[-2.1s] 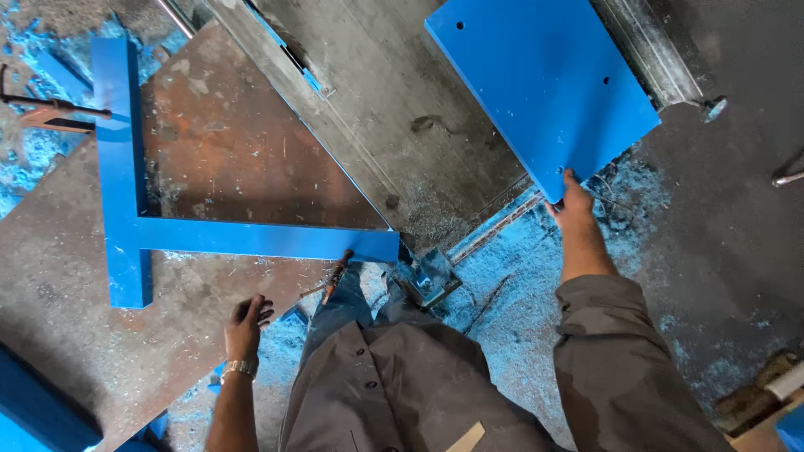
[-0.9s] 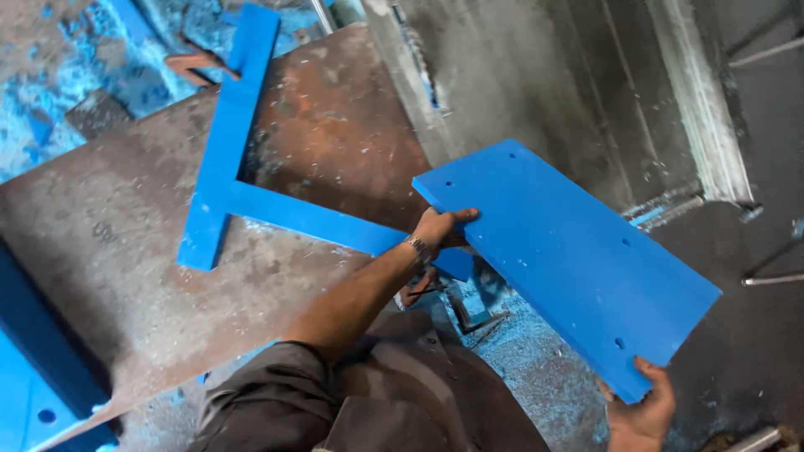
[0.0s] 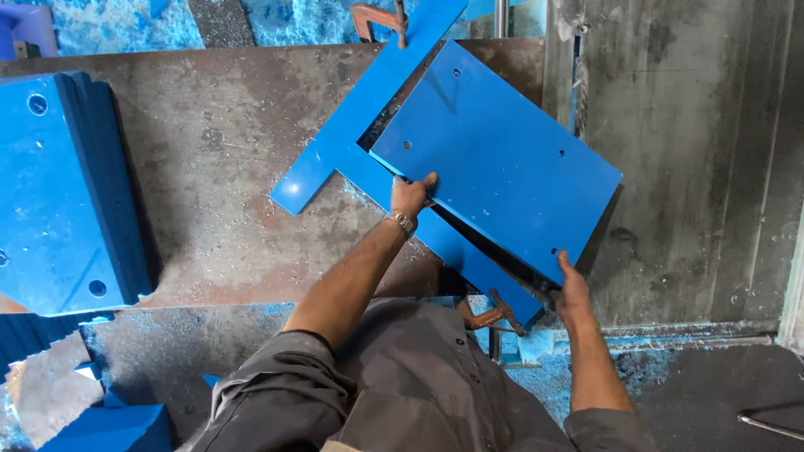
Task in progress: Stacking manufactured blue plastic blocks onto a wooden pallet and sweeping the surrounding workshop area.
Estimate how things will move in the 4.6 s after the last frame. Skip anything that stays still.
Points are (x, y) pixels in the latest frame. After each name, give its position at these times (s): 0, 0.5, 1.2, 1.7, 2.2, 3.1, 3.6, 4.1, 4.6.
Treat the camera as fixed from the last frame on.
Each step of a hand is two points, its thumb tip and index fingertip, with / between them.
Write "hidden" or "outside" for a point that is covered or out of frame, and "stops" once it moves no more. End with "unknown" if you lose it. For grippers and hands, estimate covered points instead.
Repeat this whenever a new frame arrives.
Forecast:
blue plastic plate with four holes: (498, 161) (479, 151) (479, 149) (478, 149) (477, 147) (484, 152) (481, 156) (479, 155) (479, 146)
left hand: (435, 173)/(414, 171) (407, 182)/(399, 176) (405, 169)/(401, 142) (398, 167)/(402, 141) (394, 165)/(398, 143) (398, 169)/(400, 143) (402, 168)/(399, 142) (398, 166)/(399, 140) (399, 161)/(400, 135)
right hand: (564, 252)/(555, 253) (530, 247)/(523, 261) (526, 248)/(529, 255) (527, 245)/(530, 265) (525, 247)/(528, 265) (511, 260)/(520, 270) (514, 246)/(522, 266) (515, 246)/(521, 267) (511, 244)/(537, 258)

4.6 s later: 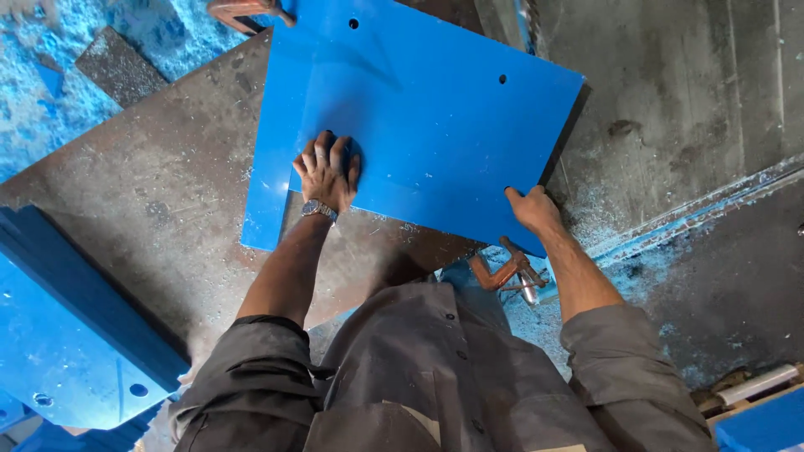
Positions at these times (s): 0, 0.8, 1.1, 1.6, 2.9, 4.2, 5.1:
red electrical plug on cable: hidden hidden (497, 319) (497, 319) (493, 321) (487, 314) (481, 315)
left hand: (356, 163)/(343, 135) (519, 362)/(541, 353) outside (519, 450)/(542, 447) (486, 335)/(484, 327) (488, 333)/(487, 326) (466, 345)/(472, 344)
right hand: (508, 192)/(541, 193) (581, 315)/(577, 317) (489, 343)/(493, 343) (431, 338)/(435, 334) (473, 311)/(479, 317) (474, 308)/(480, 314) (452, 355)/(461, 349)

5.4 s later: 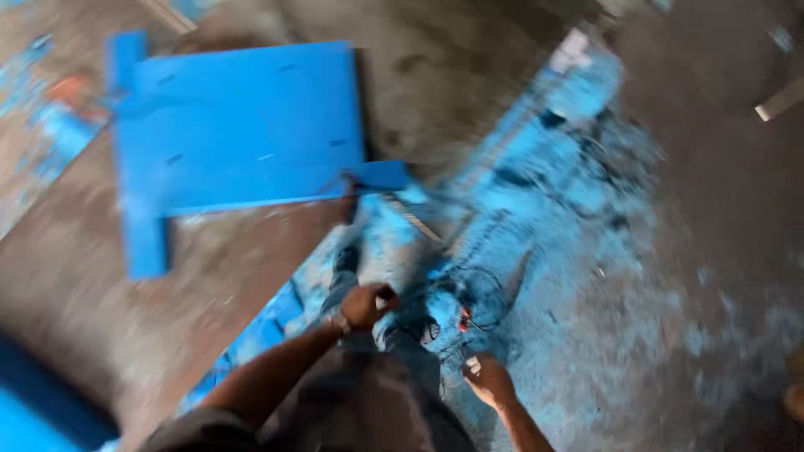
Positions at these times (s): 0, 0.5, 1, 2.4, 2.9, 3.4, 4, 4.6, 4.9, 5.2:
blue plastic plate with four holes: (251, 116) (251, 116) (259, 110) (258, 106) (255, 105) (252, 103) (250, 102) (246, 100) stops
rusty sliding saw table with clamped guide: (126, 301) (126, 301) (126, 301) (133, 302) (124, 302) (120, 302) (106, 299) (101, 297) (98, 296) (95, 288)
left hand: (396, 305)/(391, 299) (181, 191)/(171, 186) (176, 166)/(164, 151) (187, 159)/(178, 155) stops
right hand: (460, 374)/(468, 367) (291, 266)/(298, 248) (313, 200)/(321, 145) (316, 199)/(322, 131) stops

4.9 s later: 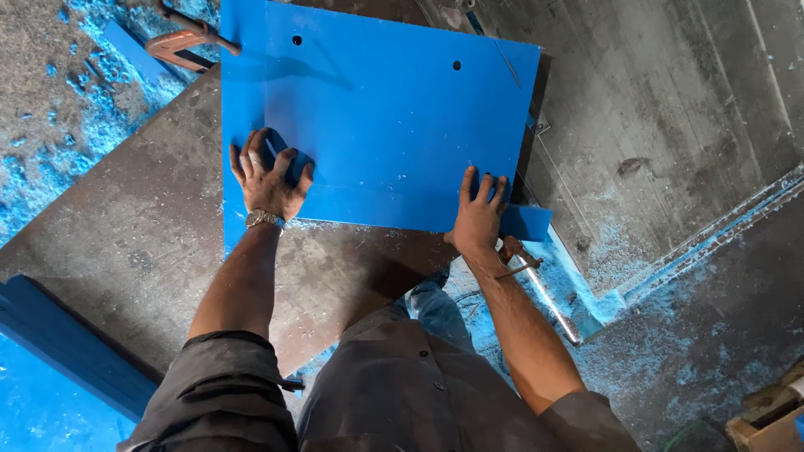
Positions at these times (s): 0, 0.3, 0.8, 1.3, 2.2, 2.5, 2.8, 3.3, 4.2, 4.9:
blue plastic plate with four holes: (393, 107) (396, 106) (399, 124) (413, 165) hidden hidden hidden hidden hidden hidden
rusty sliding saw table with clamped guide: (151, 257) (155, 251) (174, 265) (210, 318) hidden hidden hidden hidden hidden hidden
left hand: (313, 168)/(297, 156) (314, 166)/(297, 154) (316, 173)/(299, 159) (427, 321)/(408, 296) outside outside outside outside outside outside
right hand: (443, 237)/(473, 169) (441, 235)/(475, 169) (441, 234)/(472, 172) (468, 407)/(471, 382) outside (701, 442)/(690, 436) (787, 396)/(779, 387) outside outside outside

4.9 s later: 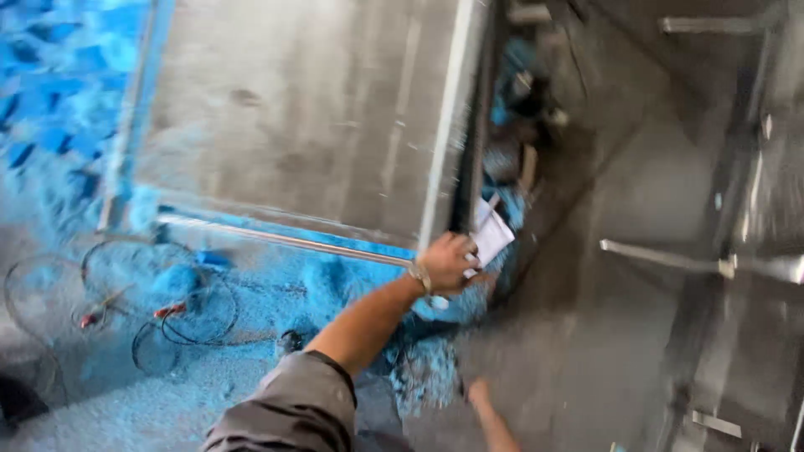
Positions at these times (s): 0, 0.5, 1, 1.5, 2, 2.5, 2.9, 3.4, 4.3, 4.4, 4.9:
red electrical plug on cable: (161, 313) (161, 313) (161, 313) (161, 313) (161, 313) (161, 313) (153, 316) (73, 357) hidden hidden hidden
left hand: (474, 282)/(472, 267) (260, 368)/(258, 374) (48, 444)/(60, 446) outside (58, 406)/(73, 407) (83, 383)/(91, 385) (59, 388)/(64, 388) (51, 414)/(62, 412) outside outside outside
right hand: (466, 373)/(463, 384) (381, 350)/(380, 364) (218, 342)/(228, 344) (142, 331)/(158, 329) (94, 335)/(109, 331) (130, 327)/(139, 319) (159, 317)/(154, 308) (92, 353)/(102, 339) outside outside outside

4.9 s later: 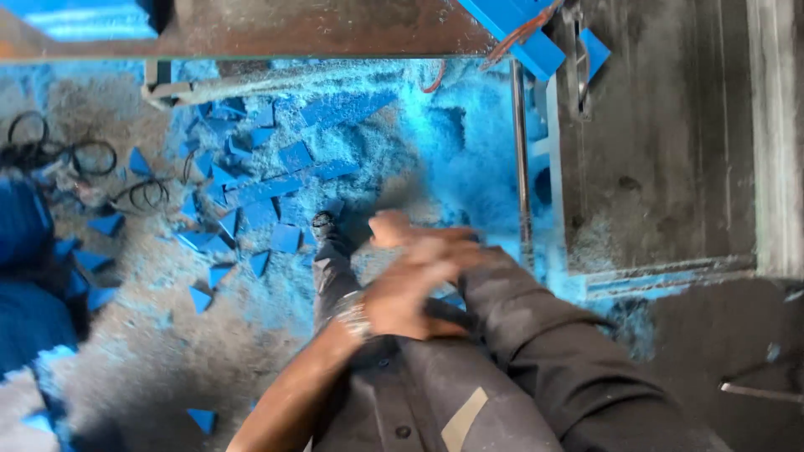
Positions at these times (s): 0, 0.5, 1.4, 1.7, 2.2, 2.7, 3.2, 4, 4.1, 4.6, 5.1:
blue plastic plate with four holes: (528, 8) (528, 8) (528, 8) (528, 8) (528, 8) (528, 8) (528, 8) (528, 8) (528, 8) outside outside
rusty sliding saw table with clamped guide: (289, 28) (289, 28) (289, 28) (289, 28) (289, 28) (289, 28) (289, 28) outside outside outside outside
left hand: (461, 338)/(484, 257) (514, 229)/(586, 192) (459, 2)/outside outside outside outside outside outside outside outside (437, 24)/(417, 26)
right hand: (373, 241)/(379, 230) (365, 166)/(366, 159) (636, 44)/(643, 64) (613, 49)/(624, 67) (606, 52)/(619, 67) (602, 53)/(613, 70) (620, 41)/(638, 48) (572, 134)/(566, 141) (589, 79)/(581, 88) outside outside

